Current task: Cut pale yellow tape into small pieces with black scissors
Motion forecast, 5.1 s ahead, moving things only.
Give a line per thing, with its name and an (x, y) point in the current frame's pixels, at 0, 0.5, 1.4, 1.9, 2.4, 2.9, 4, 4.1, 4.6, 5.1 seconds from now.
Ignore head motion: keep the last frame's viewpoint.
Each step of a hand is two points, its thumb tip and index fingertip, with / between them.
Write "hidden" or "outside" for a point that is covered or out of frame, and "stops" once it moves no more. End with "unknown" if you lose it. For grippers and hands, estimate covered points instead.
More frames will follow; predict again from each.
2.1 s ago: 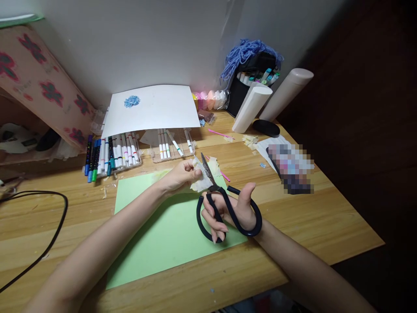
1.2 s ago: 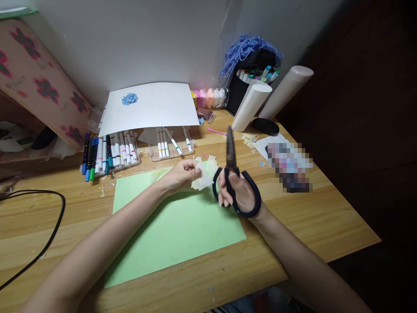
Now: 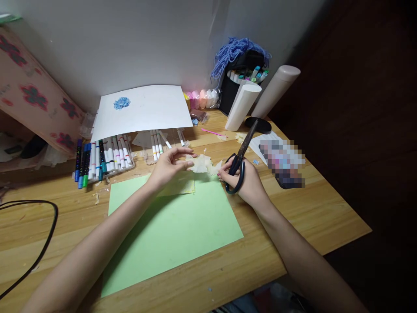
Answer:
black scissors: (237, 161) (248, 158) (235, 166) (233, 167) (241, 161) (229, 166) (198, 169) (196, 171) (207, 169) (201, 173)
pale yellow tape sheet: (179, 184) (179, 184) (179, 184) (179, 184) (179, 184) (179, 184) (167, 186) (168, 188) (170, 181) (172, 179)
white paper with blue drawing: (143, 110) (143, 110) (143, 110) (143, 110) (140, 105) (141, 95) (136, 112) stops
left hand: (196, 163)/(193, 152) (195, 161)/(192, 154) (194, 159)/(188, 167) (153, 141)/(142, 145) (144, 130)/(147, 122) (147, 104)/(142, 98) (157, 189)/(151, 191) (156, 191)/(150, 192) (149, 179)/(156, 173) (160, 187)/(167, 173)
right hand: (218, 171)/(225, 168) (224, 161)/(235, 163) (208, 172)/(218, 171) (209, 173)/(220, 171) (219, 162)/(226, 165) (210, 170)/(218, 171) (178, 184)/(191, 174) (175, 185)/(187, 179) (187, 178)/(198, 172) (181, 179)/(191, 178)

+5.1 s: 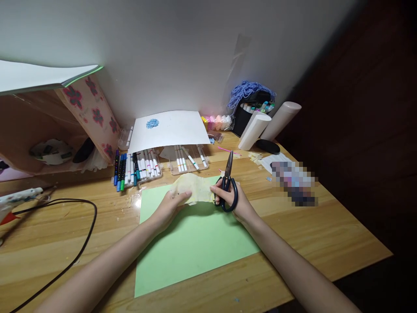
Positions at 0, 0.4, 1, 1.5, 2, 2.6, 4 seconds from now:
black scissors: (227, 183) (214, 198) (209, 208) stops
pale yellow tape sheet: (195, 189) (173, 175) (175, 176) (174, 178) (175, 178) (178, 180) (182, 182)
left hand: (193, 192)/(195, 182) (172, 176)/(172, 168) (174, 176)/(174, 168) (176, 177)/(174, 167) (176, 177)/(175, 167) (180, 179)/(180, 169) (182, 180)/(180, 170)
right hand: (211, 186)/(216, 187) (226, 183)/(206, 211) (221, 193)/(202, 219) stops

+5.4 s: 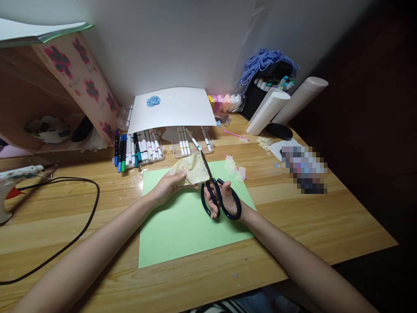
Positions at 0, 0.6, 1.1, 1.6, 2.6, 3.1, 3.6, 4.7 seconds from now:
black scissors: (214, 186) (223, 176) (226, 176) (237, 170) (212, 195) (215, 194) (209, 199) (207, 199)
pale yellow tape sheet: (190, 170) (186, 167) (189, 175) (198, 175) (177, 153) (180, 159) (182, 161) (188, 166)
left hand: (189, 173)/(195, 163) (184, 167)/(186, 157) (193, 176)/(196, 174) (190, 176)/(198, 172) (178, 156)/(184, 149) (183, 162)/(189, 155) (188, 162)/(187, 156) (194, 166)/(195, 165)
right hand: (227, 181)/(207, 197) (246, 161)/(216, 185) (203, 183)/(212, 182) (215, 174)/(222, 174) (223, 183)/(203, 208) (225, 186)/(208, 205) (218, 196)/(204, 210) (220, 194)/(199, 209)

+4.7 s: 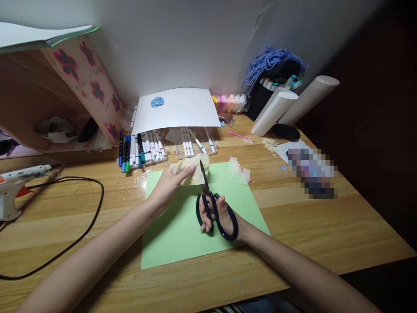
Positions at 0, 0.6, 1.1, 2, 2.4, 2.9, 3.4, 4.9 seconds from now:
black scissors: (210, 202) (214, 197) (216, 195) (218, 192) (209, 209) (210, 210) (207, 212) (212, 206)
pale yellow tape sheet: (192, 168) (193, 171) (194, 175) (182, 161) (178, 156) (172, 157) (178, 160) (174, 157)
left hand: (197, 168)/(199, 167) (200, 171)/(200, 173) (202, 174)/(202, 176) (191, 166)/(189, 155) (188, 161)/(184, 151) (181, 155)/(180, 154) (188, 160)/(184, 159) (183, 156)/(180, 156)
right hand: (224, 197)/(203, 211) (221, 193)/(205, 207) (229, 190)/(207, 204) (237, 174)/(208, 204) (224, 202)/(198, 222) (230, 203)/(202, 226) (220, 206)/(201, 230) (206, 198)/(206, 221)

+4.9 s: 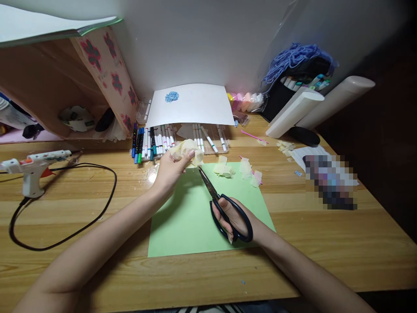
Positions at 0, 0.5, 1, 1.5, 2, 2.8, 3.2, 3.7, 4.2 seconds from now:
black scissors: (222, 204) (221, 208) (222, 204) (225, 200) (221, 203) (219, 194) (217, 192) (220, 190) (221, 191)
pale yellow tape sheet: (186, 152) (188, 152) (192, 156) (197, 158) (193, 159) (194, 160) (194, 159) (200, 166) (202, 167)
left hand: (196, 152)/(192, 152) (195, 151)/(191, 152) (203, 158)/(196, 157) (200, 154)/(192, 165) (203, 156)/(194, 168) (203, 156)/(193, 166) (203, 156)/(194, 165) (210, 164)/(197, 173) (211, 166)/(199, 174)
right hand: (216, 195)/(214, 218) (239, 197)/(212, 226) (238, 201)/(214, 218) (243, 198)/(215, 210) (238, 204)/(213, 218) (238, 190)/(211, 207) (226, 192)/(211, 204) (238, 191)/(211, 201) (231, 196)/(210, 201)

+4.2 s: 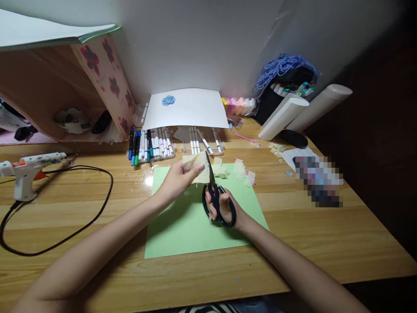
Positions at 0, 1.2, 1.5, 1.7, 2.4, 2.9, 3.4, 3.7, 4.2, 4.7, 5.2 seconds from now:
black scissors: (216, 190) (222, 191) (228, 187) (230, 184) (224, 185) (218, 190) (219, 188) (238, 174) (253, 167) (245, 171) (248, 170)
pale yellow tape sheet: (198, 168) (205, 176) (207, 174) (200, 169) (195, 166) (195, 165) (189, 161) (182, 156) (194, 168) (214, 170) (216, 176)
thin pale yellow tape strip: hidden hidden hidden hidden (192, 197) (196, 192) (195, 192) (213, 190) (221, 174) hidden hidden
left hand: (206, 166)/(195, 174) (213, 176)/(205, 182) (213, 175)/(202, 182) (205, 165)/(197, 177) (201, 160)/(198, 171) (199, 162)/(196, 172) (194, 157)/(191, 167) (188, 152)/(188, 158) (197, 163)/(198, 177) (220, 186)/(218, 185) (216, 183)/(211, 186)
right hand: (225, 195)/(206, 201) (242, 193)/(211, 202) (243, 182)/(218, 196) (251, 167)/(222, 189) (199, 205)/(212, 194) (188, 203)/(203, 196) (192, 198)/(205, 192) (210, 182)/(222, 178) (232, 166)/(238, 169) (220, 174)/(230, 174) (222, 173)/(233, 171)

